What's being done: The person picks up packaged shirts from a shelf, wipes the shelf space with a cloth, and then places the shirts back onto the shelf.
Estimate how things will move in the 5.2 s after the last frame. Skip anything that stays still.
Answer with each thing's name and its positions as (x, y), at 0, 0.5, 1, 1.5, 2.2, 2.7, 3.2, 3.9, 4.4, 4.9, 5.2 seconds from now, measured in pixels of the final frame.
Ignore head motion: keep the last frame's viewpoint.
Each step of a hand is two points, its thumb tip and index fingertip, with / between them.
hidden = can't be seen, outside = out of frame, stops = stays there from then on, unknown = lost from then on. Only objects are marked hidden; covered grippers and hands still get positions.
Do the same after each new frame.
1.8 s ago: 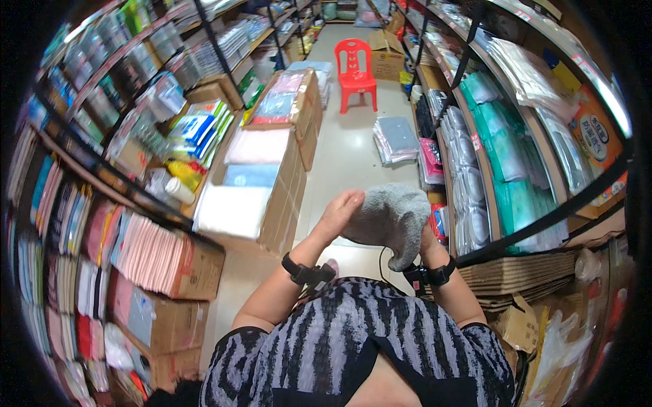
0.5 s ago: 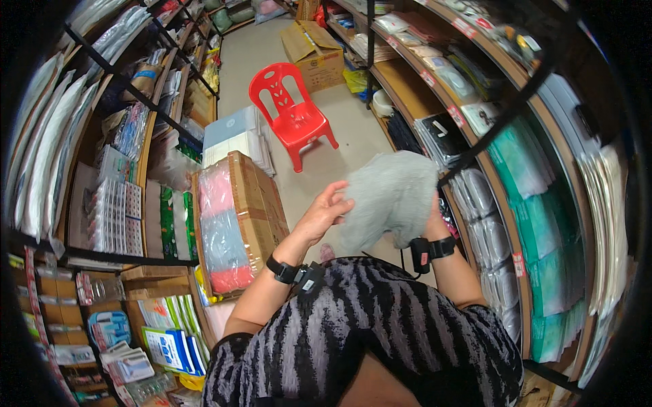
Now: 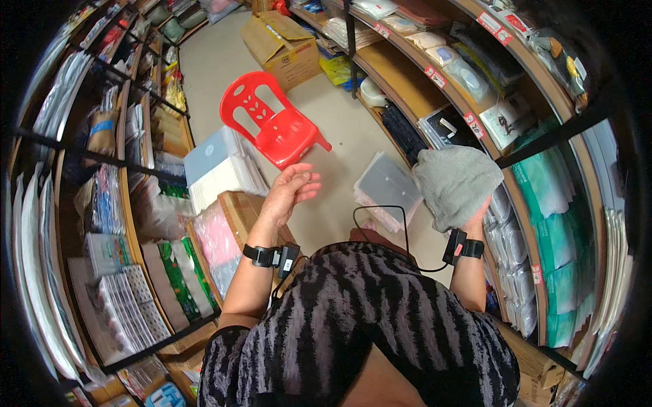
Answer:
gray cleaning cloth: (455, 184) (452, 164) (430, 200) (421, 220) (402, 210) (355, 227) (370, 226) (375, 213) (380, 211) (379, 220) (387, 224)
red plastic chair: (278, 130) (278, 130) (278, 130) (278, 130) (278, 130) (273, 159) (311, 163) (337, 158) (330, 157) (323, 161) (327, 150)
left hand: (306, 175)/(312, 168) (335, 94)/(341, 94) (366, 79)/(370, 82) (388, 106)/(392, 111) (348, 151)/(348, 154) (278, 154)/(283, 159) (315, 158)/(320, 161) (383, 153)/(389, 155) (336, 159)/(334, 160) (315, 155)/(316, 157) (346, 172)/(348, 173)
right hand: (487, 177)/(466, 163) (486, 169)/(472, 154) (456, 228)/(454, 210) (439, 251)/(443, 231) (405, 235)/(412, 224) (357, 248)/(362, 241) (369, 248)/(376, 240) (375, 236)/(386, 226) (383, 232)/(391, 218) (379, 239)/(390, 228) (386, 245)/(397, 235)

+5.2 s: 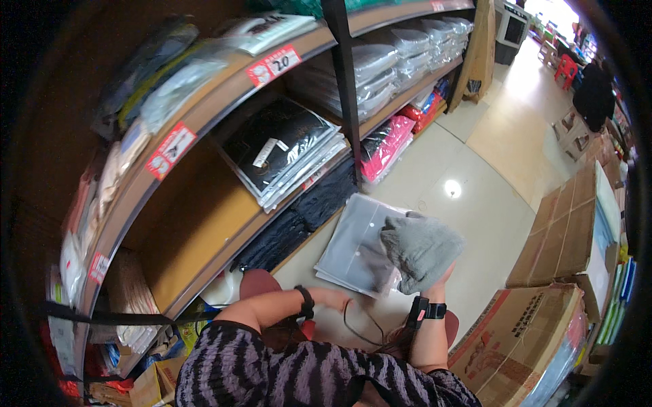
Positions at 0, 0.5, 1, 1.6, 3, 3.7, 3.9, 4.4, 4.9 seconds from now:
gray cleaning cloth: (421, 250) (429, 280) (420, 287) (407, 290) (415, 278) (388, 248) (426, 227) (405, 231) (409, 236)
black shirt in plastic packaging: (277, 143) (275, 137) (262, 141) (270, 212) (379, 302) (364, 213) (381, 260) (374, 284) (379, 285)
left hand: (346, 314)/(347, 309) (262, 172)/(243, 172) (233, 167)/(228, 173) (273, 241)/(272, 216) (364, 330)/(373, 303) (361, 231)/(375, 228) (379, 250)/(392, 247) (393, 270)/(403, 260) (394, 275)/(408, 264)
right hand: (452, 247)/(436, 232) (461, 275)/(445, 258) (448, 278)/(426, 261) (421, 289)/(406, 273) (419, 272)/(411, 270) (352, 277)/(363, 252) (405, 237)/(401, 226) (391, 257)/(407, 233) (444, 240)/(424, 233)

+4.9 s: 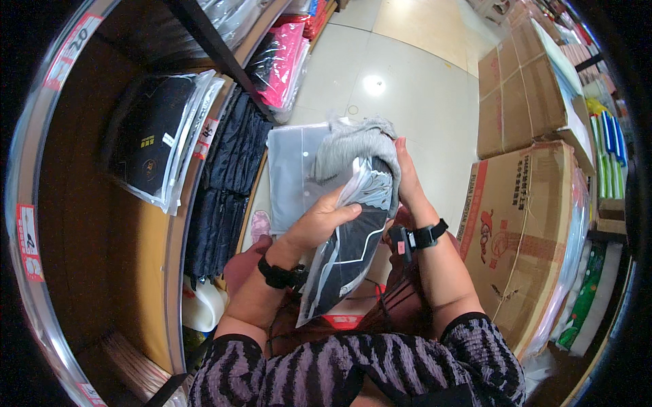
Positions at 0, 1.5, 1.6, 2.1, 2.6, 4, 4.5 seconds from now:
gray cleaning cloth: (354, 151) (402, 192) (410, 183) (396, 149) (359, 135) (390, 167) (285, 178)
black shirt in plastic packaging: (349, 234) (331, 174) (332, 172) (349, 165) (329, 167) (318, 160) (310, 154)
left hand: (362, 208)/(371, 185) (287, 165)/(288, 146) (286, 162)/(286, 146) (321, 173)/(313, 148) (310, 190)/(329, 173) (284, 176)/(299, 168) (287, 178)/(304, 165)
right hand: (402, 137)/(371, 139) (401, 147)/(372, 155) (416, 138)/(378, 141) (378, 155)/(377, 139) (334, 160)/(343, 147) (387, 142)/(389, 135) (303, 203)/(305, 165)

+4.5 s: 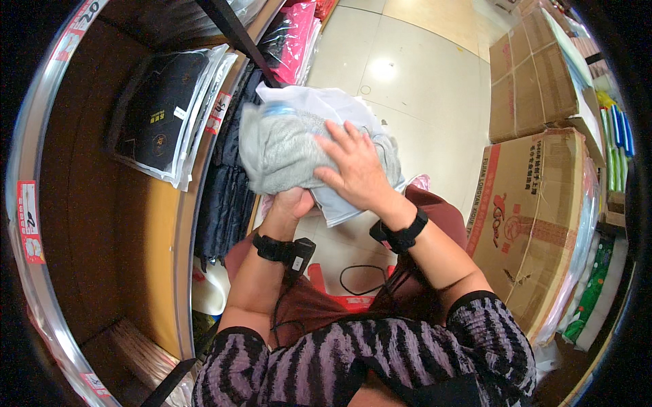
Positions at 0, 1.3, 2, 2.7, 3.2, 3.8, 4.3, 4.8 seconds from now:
gray cleaning cloth: (301, 151) (409, 136) (364, 147) (345, 147) (366, 140) (380, 144) (352, 159) (362, 143)
black shirt in plastic packaging: (326, 127) (322, 149) (307, 159) stops
black shirt in plastic packaging with yellow label: (163, 112) (163, 112) (163, 112) (163, 112) (163, 112) (155, 102) (229, 129) (258, 137)
left hand: (302, 151)/(320, 139) (288, 141)/(305, 141) (322, 151)/(316, 147) (357, 195)/(386, 183) (346, 186)/(362, 151) (126, 153)/(131, 146) (273, 210)/(274, 203) (241, 196)/(225, 190)
right hand: (319, 176)/(321, 138) (425, 117)/(419, 121) (390, 124)/(371, 125) (362, 161)/(352, 143) (377, 141)/(363, 123) (361, 140)/(355, 113) (316, 165)/(309, 137) (353, 124)/(341, 118)

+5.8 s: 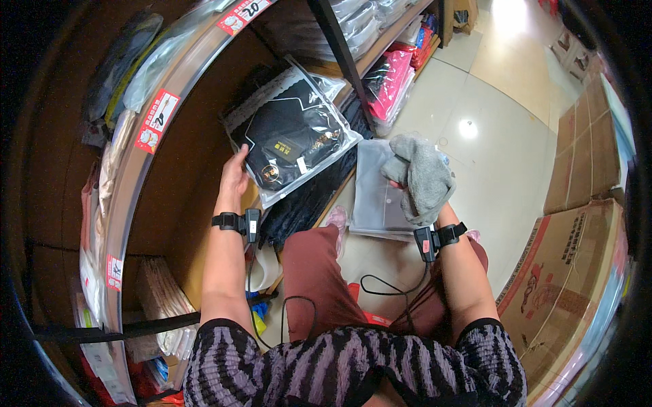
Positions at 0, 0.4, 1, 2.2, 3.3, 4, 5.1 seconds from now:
gray cleaning cloth: (421, 177) (419, 182) (456, 192) (422, 168) (466, 189) (426, 193) (445, 202)
black shirt in plastic packaging with yellow label: (289, 132) (306, 146) (383, 171) (388, 220) (405, 179) (378, 164) (371, 178)
left hand: (246, 148)/(247, 146) (269, 160)/(263, 139) (344, 162)/(355, 158) (407, 209)/(414, 192) (383, 178)/(374, 154) (366, 163)/(382, 161) (329, 151)/(361, 153)
right hand: (409, 156)/(401, 154) (403, 178)/(401, 163) (451, 173)/(446, 165) (404, 184)/(417, 151) (461, 164)/(469, 149) (428, 161)/(420, 160) (439, 186)/(446, 170)

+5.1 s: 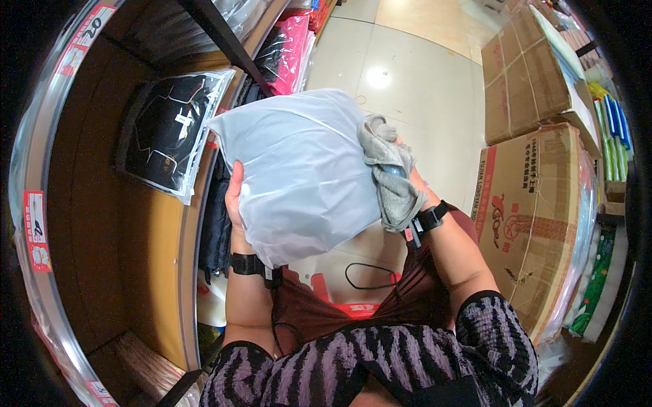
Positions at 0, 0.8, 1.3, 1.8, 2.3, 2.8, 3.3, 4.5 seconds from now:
gray cleaning cloth: (389, 171) (412, 149) (347, 166) (410, 156) (410, 145) (367, 166) (331, 161) (343, 185)
black shirt in plastic packaging with yellow label: (297, 173) (307, 139) (294, 146) (340, 160) (317, 159) (297, 160) stops
left hand: (238, 160)/(275, 147) (256, 173)/(253, 145) (289, 165)/(282, 134) (299, 175)/(296, 167) (291, 171)/(285, 163) (324, 171)/(327, 162) (281, 153)/(290, 143) (297, 162)/(299, 156)
right hand: (377, 155)/(381, 134) (408, 140)/(409, 126) (343, 185)/(342, 152) (396, 139)/(395, 128) (420, 127)/(419, 120) (397, 130)/(374, 126) (363, 147)/(354, 135) (359, 158)/(341, 162)

